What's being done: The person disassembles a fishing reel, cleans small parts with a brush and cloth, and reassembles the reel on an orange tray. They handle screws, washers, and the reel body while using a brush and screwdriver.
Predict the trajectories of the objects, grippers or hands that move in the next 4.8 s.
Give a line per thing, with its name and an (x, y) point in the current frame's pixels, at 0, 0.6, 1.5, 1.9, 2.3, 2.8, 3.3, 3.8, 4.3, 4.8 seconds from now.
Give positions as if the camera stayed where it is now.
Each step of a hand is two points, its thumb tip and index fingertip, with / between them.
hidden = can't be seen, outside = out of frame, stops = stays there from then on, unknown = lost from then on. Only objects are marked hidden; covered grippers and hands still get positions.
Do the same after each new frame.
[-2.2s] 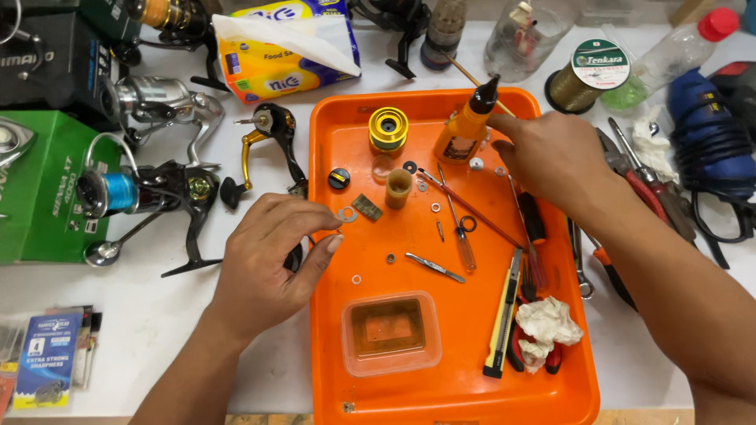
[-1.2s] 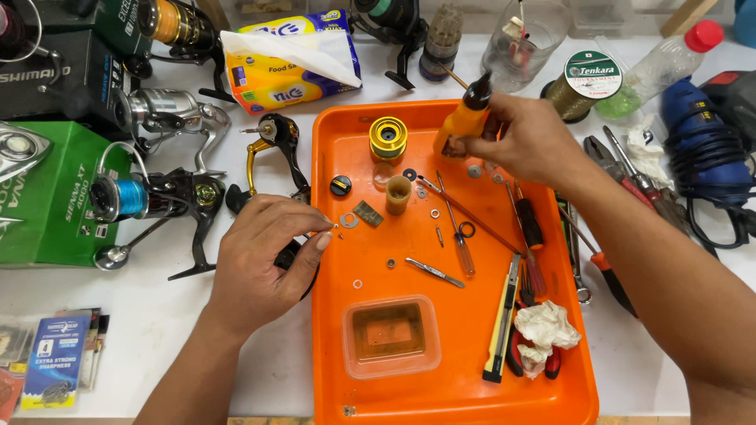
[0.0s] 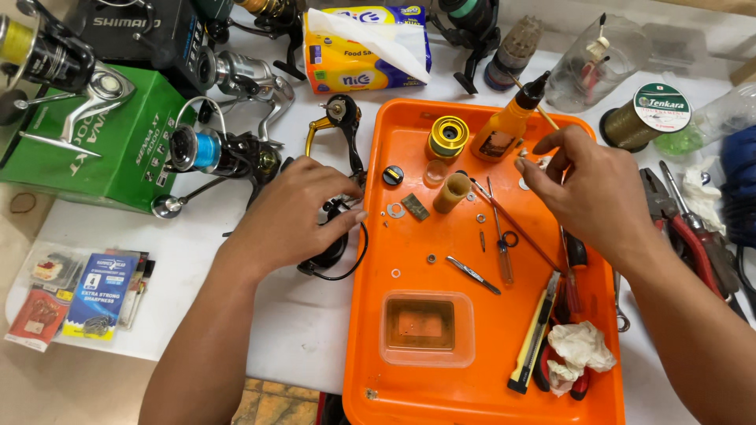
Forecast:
small brass bearing: (431, 259) (431, 259) (431, 259) (431, 259) (431, 259) (431, 259) (431, 259) (431, 259) (455, 256) (484, 254)
dirty grey tissue wad: (339, 209) (352, 186) (320, 179) (326, 172) (332, 172) stops
left hand: (363, 213)/(358, 202) (367, 229)/(357, 205) (309, 168)/(311, 161) (302, 171)/(322, 160) (311, 168)/(327, 164) (346, 228)/(345, 203) (341, 194)/(331, 197) (346, 184)/(345, 181) (337, 192)/(351, 180) (406, 231)/(408, 216)
right hand: (524, 163)/(545, 157) (566, 196)/(578, 197) (593, 198)/(598, 193) (603, 201)/(607, 201) (582, 222)/(589, 219) (581, 229)/(580, 211) (533, 254)/(537, 245) (473, 268)/(471, 255) (431, 253)/(449, 257) (490, 258)/(482, 252)

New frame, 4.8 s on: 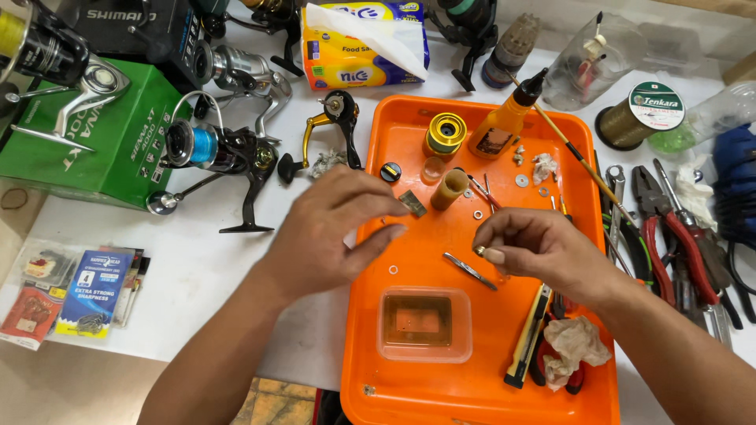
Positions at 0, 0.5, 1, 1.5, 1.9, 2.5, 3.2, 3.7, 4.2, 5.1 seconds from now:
small brass bearing: (481, 250) (505, 256) (498, 266) (495, 271) (490, 265) (424, 219) (410, 208) (424, 216) (438, 225) (436, 230)
left hand: (404, 227)/(405, 212) (517, 264)/(514, 244) (498, 270)/(504, 256) (493, 282)/(502, 261) (491, 275)/(497, 253) (426, 222)/(430, 225) (408, 213)/(413, 216) (423, 220)/(426, 220) (438, 230)/(436, 224) (434, 235)/(431, 231)
right hand: (486, 254)/(478, 248) (515, 253)/(498, 251) (502, 268)/(496, 260) (508, 281)/(515, 255) (501, 276)/(512, 250) (426, 260)/(424, 253) (422, 265)/(421, 258) (544, 225)/(539, 219) (482, 255)/(481, 247) (488, 212)/(482, 199)

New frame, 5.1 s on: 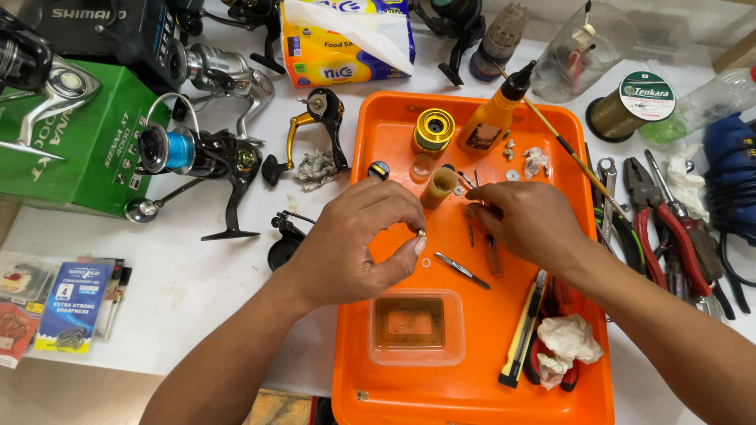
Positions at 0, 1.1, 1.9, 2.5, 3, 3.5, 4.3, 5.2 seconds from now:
clear plastic tub of solvent: (416, 327) (416, 327) (416, 327) (416, 327) (480, 293) (450, 297) (401, 318) (401, 318)
large crumpled white tissue: (567, 344) (567, 344) (567, 344) (567, 344) (567, 344) (567, 344) (561, 350) (620, 276)
small brass bearing: (422, 233) (422, 236) (424, 243) (410, 246) (403, 245) (407, 247) (410, 243) (397, 238)
small screwdriver with clear orange handle: (490, 240) (495, 246) (500, 272) stops
left hand: (420, 238)/(416, 234) (419, 242)/(417, 237) (422, 249)/(421, 242) (408, 250)/(407, 246) (399, 251)/(401, 246) (404, 249)/(404, 244) (408, 245)/(408, 238) (397, 236)/(393, 230)
right hand: (478, 209)/(472, 195) (492, 261)/(518, 266) (487, 281)/(494, 269) (450, 369)/(444, 281) (493, 344)/(482, 253) (462, 345)/(440, 262) (525, 348)/(532, 293) (626, 291)/(613, 250)

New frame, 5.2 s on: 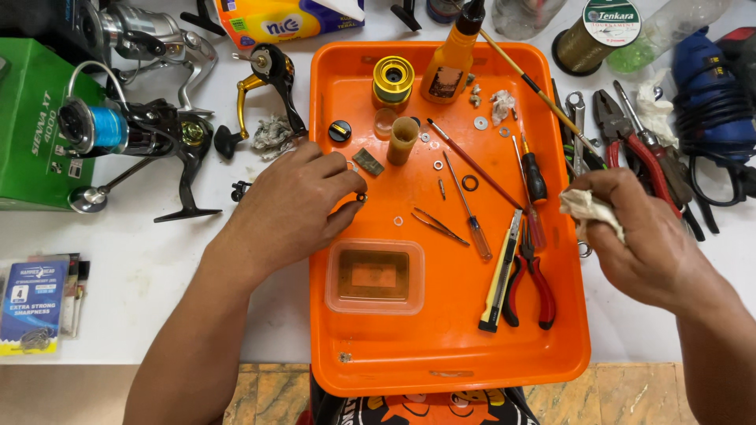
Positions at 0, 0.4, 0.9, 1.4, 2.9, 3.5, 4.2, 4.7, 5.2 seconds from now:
large crumpled white tissue: (589, 209) (641, 207) (585, 261) (536, 307) stops
small brass bearing: (361, 197) (347, 183) (344, 182) (357, 191) (359, 191) (361, 192) (361, 192) (363, 193) (342, 175)
small black and orange screwdriver: (534, 175) (534, 175) (534, 175) (534, 175) (534, 175) (530, 162) (537, 144) (516, 170) (516, 170)
red and black needle-nose pliers: (527, 263) (527, 263) (527, 263) (527, 263) (527, 263) (527, 263) (527, 263) (513, 303) (508, 299)
left hand: (361, 195)/(356, 189) (345, 184)/(341, 175) (339, 184)/(340, 175) (353, 191)/(353, 184) (357, 194)/(354, 186) (358, 193)/(355, 187) (360, 194)/(355, 187) (360, 195)/(357, 187) (336, 181)/(335, 170)
right hand: (598, 224)/(583, 185) (614, 174)/(628, 221) (505, 276)/(521, 283) (520, 113)/(509, 95) (517, 107)/(508, 83) (538, 199)/(536, 179) (547, 158)/(547, 138) (523, 299)/(490, 279) (510, 291)/(525, 284)

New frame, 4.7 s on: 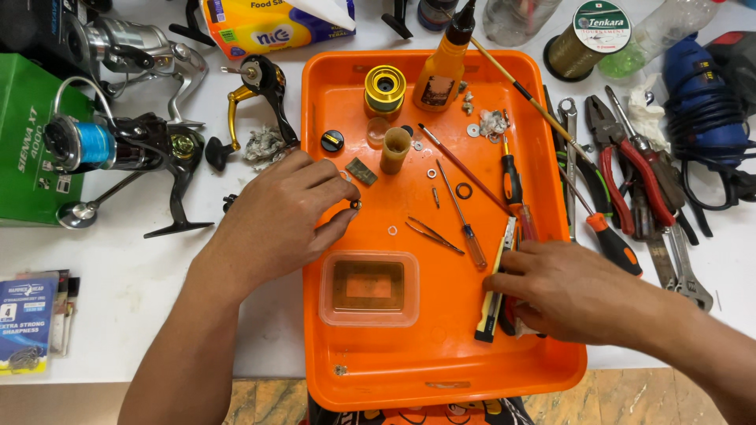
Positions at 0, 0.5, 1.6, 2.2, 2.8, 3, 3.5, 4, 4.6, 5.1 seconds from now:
black reel rotor with bail wire: (230, 203) (230, 203) (240, 257) (249, 252) (354, 248) (369, 244) (385, 229) (364, 235) (365, 236) (411, 230)
small brass bearing: (356, 204) (333, 188) (260, 250) (235, 242) (290, 119) (322, 124) (321, 144) (303, 149) (309, 148) (312, 150)
yellow utility knife: (495, 283) (491, 280) (489, 320) stops
red and black needle-nose pliers: (509, 311) (503, 308) (524, 280) stops
left hand: (352, 207)/(349, 199) (327, 193)/(327, 183) (259, 259)/(257, 241) (242, 252)/(233, 231) (281, 131)/(314, 133) (309, 135)/(330, 131) (317, 152)/(336, 154) (301, 154)/(321, 162) (300, 154)/(320, 160) (308, 161)/(321, 158)
right hand: (519, 307)/(485, 287) (506, 299)/(520, 293) (478, 217)/(485, 209) (476, 223)/(481, 211) (426, 275)/(417, 246) (425, 251)/(418, 254) (422, 255)/(433, 246) (409, 270)/(396, 253) (413, 263)/(405, 240) (454, 246)/(440, 218)

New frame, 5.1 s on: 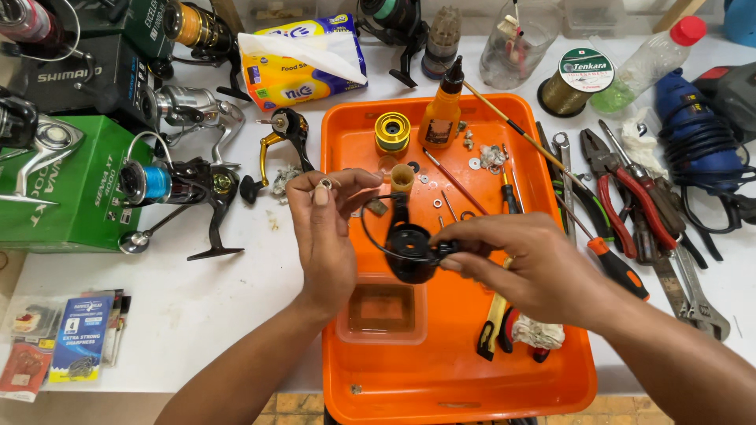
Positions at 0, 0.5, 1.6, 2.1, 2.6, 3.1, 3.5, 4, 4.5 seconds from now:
black reel rotor with bail wire: (410, 250) (471, 304) (465, 301) stops
small brass bearing: (325, 184) (325, 182) (360, 220) (362, 246) hidden hidden hidden hidden (348, 253)
small silver ring part: hidden hidden hidden hidden (500, 220) (441, 227) (439, 232) (435, 232) (361, 192)
left hand: (321, 193)/(333, 190) (325, 188)/(333, 181) (360, 223)/(356, 216) (361, 245)/(351, 244) (402, 239)/(392, 224) (446, 233)/(432, 218) (434, 237)/(434, 224) (433, 237)/(434, 221) (370, 202)/(362, 184)
right hand: (448, 264)/(436, 240) (505, 344)/(491, 324) (589, 184)/(606, 180) (596, 154)/(607, 147) (497, 209)/(494, 207) (443, 219)/(450, 225) (450, 231)/(449, 232) (446, 234)/(442, 234) (466, 206)/(465, 193)

